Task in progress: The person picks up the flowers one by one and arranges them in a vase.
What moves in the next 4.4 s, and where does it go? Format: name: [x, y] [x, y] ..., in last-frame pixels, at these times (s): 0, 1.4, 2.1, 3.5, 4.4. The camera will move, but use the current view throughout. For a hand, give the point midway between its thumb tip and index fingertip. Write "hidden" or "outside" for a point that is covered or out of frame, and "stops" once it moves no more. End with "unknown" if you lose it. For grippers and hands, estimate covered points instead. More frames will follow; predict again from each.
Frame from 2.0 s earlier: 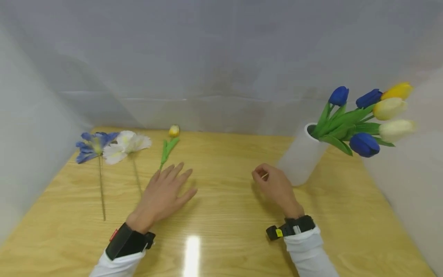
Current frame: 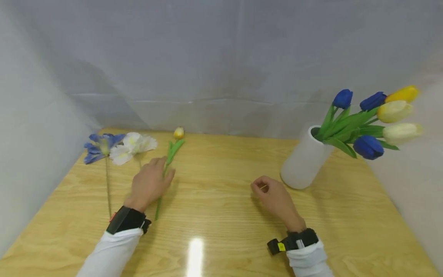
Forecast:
cream white tulip: [171, 154] [171, 154] [169, 155] [214, 141] [254, 153]
left hand: [166, 162] [160, 167] [159, 170] [205, 163] [239, 172]
right hand: [246, 184] [226, 186] [227, 188] [237, 179] [242, 173]

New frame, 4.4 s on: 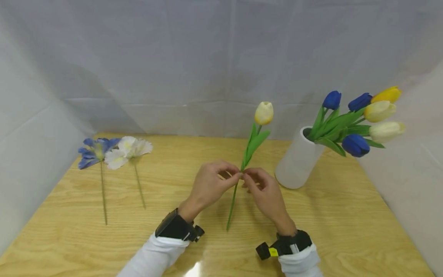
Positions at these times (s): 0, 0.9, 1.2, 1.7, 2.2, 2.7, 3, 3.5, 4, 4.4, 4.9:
cream white tulip: [248, 154] [253, 157] [255, 159] [262, 156] [282, 144] [327, 124] [350, 108] [362, 89] [372, 80] [383, 83] [364, 88]
left hand: [235, 173] [238, 176] [237, 178] [229, 179] [215, 179] [202, 184] [200, 186] [198, 188] [196, 190] stops
right hand: [237, 173] [238, 175] [239, 176] [244, 174] [263, 163] [298, 142] [317, 125] [322, 111] [333, 99] [343, 96] [330, 106]

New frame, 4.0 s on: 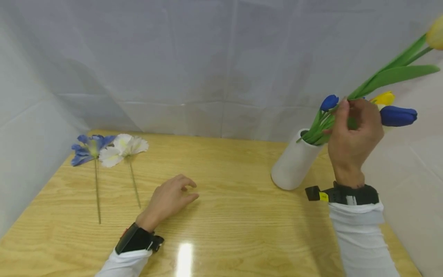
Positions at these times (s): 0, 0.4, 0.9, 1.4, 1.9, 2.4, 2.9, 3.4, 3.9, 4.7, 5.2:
cream white tulip: [370, 85] [380, 88] [362, 92] [331, 110] [320, 125] [319, 128] [314, 130] stops
left hand: [193, 189] [191, 190] [190, 189] [189, 189] [188, 189] [188, 189] [187, 190] [184, 188] [172, 181] [143, 178] [133, 179]
right hand: [332, 102] [342, 100] [329, 109] [310, 124] [297, 137] [294, 142] [295, 144] [285, 154] [264, 163] [222, 177] [205, 183]

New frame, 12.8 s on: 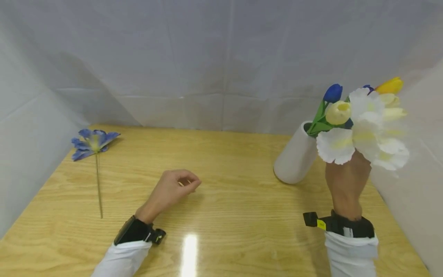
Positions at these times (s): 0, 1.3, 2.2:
white iris flower: [356, 138] [340, 136] [339, 134]
left hand: [196, 181] [191, 182] [167, 171]
right hand: [328, 131] [312, 142] [275, 163]

